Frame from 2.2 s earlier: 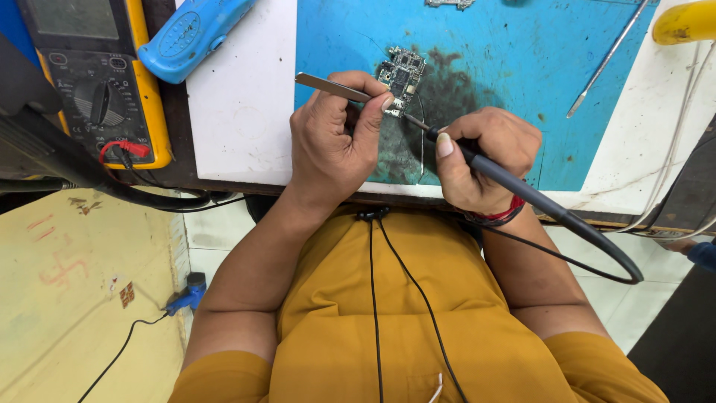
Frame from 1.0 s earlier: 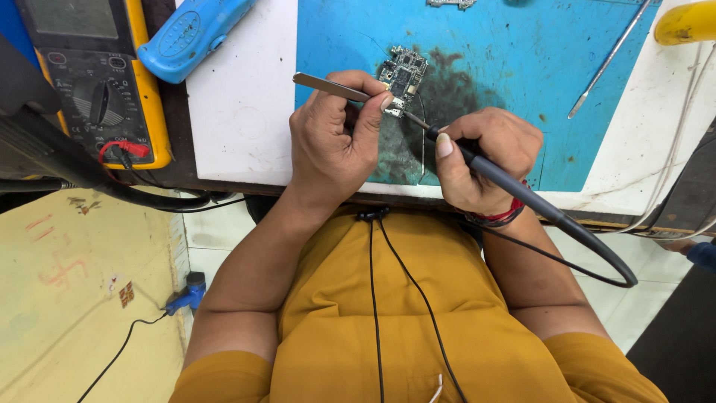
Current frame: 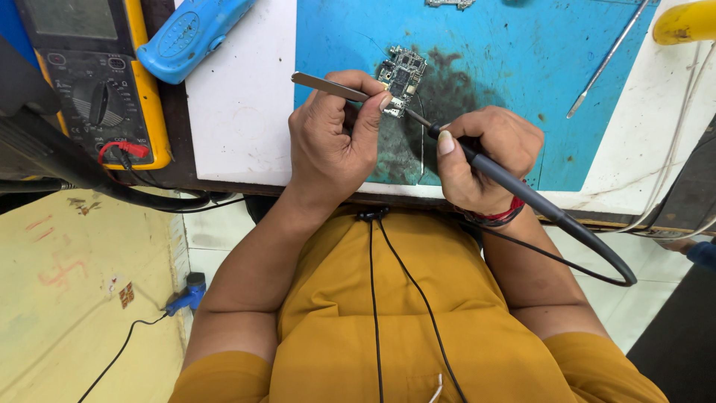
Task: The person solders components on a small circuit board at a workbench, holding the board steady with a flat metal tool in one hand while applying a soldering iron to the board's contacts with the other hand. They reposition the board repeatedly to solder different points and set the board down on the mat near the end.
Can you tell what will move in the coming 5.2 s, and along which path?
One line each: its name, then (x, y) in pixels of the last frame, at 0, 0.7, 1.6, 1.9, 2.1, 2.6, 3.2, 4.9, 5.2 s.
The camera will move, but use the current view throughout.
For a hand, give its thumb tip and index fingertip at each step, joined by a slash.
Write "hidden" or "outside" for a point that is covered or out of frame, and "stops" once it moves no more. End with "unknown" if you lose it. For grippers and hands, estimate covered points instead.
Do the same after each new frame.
flat metal tweezers: (341, 91) (341, 90) (340, 91) (340, 91) (341, 90) (341, 90) (331, 82) (263, 33) (263, 33)
left hand: (387, 94)/(377, 91) (385, 94)/(378, 91) (385, 92)/(377, 90) (385, 94)/(377, 91) (386, 94)/(376, 91) (383, 92)/(376, 90) (377, 85)/(371, 74) (318, 239)/(326, 219) (270, 226)/(266, 216)
right hand: (444, 130)/(457, 137) (446, 130)/(457, 137) (446, 133)/(458, 140) (446, 133)/(457, 141) (445, 134)/(456, 139) (443, 134)/(456, 140) (458, 117)/(463, 110) unknown

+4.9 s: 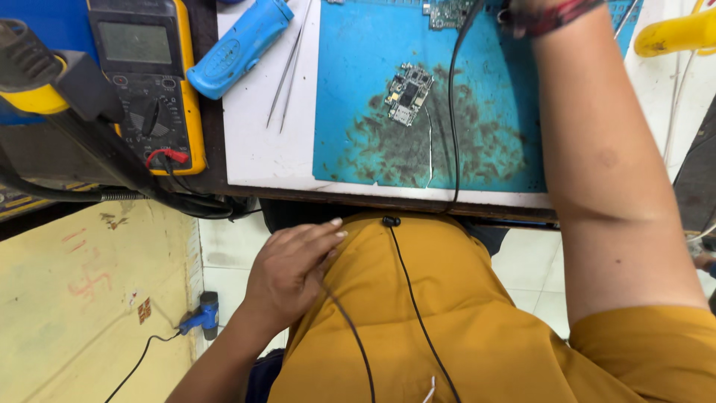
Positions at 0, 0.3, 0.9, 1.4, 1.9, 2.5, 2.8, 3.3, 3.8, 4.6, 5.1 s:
dark grey soldering iron: hidden hidden hidden (510, 124) (495, 127) (442, 109) (430, 109) (496, 150) (480, 166) (479, 173) (480, 174)
flat metal tweezers: (290, 67) (290, 67) (290, 67) (290, 67) (290, 67) (276, 67) (258, 78) (329, 79) (360, 98) (362, 104) (364, 105)
left hand: (330, 252)/(338, 233) (287, 237)/(283, 226) (320, 280)/(317, 257) (364, 210)/(364, 182) outside (269, 96)/(251, 78) (254, 104)/(248, 101) (372, 97)/(366, 82) (395, 105)/(388, 94) (398, 111)/(390, 104) (400, 111)/(392, 104)

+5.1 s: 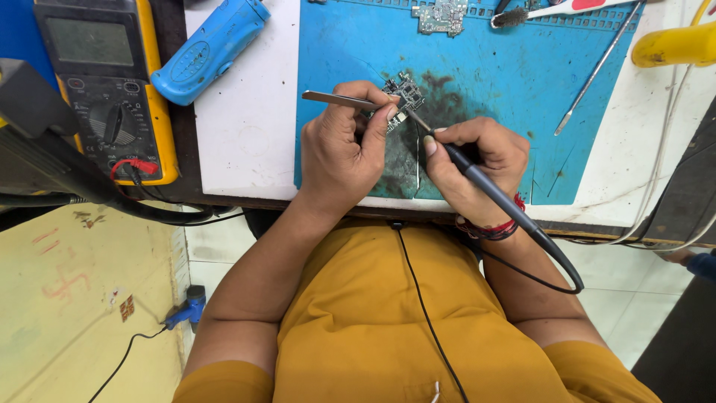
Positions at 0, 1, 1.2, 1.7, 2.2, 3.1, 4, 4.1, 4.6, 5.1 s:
right hand: (432, 138)/(443, 136) (433, 135)/(446, 131) (441, 126)/(458, 117) (432, 133)/(444, 133) (431, 133)/(446, 134) (431, 135)/(444, 134) (430, 135)/(443, 134) stops

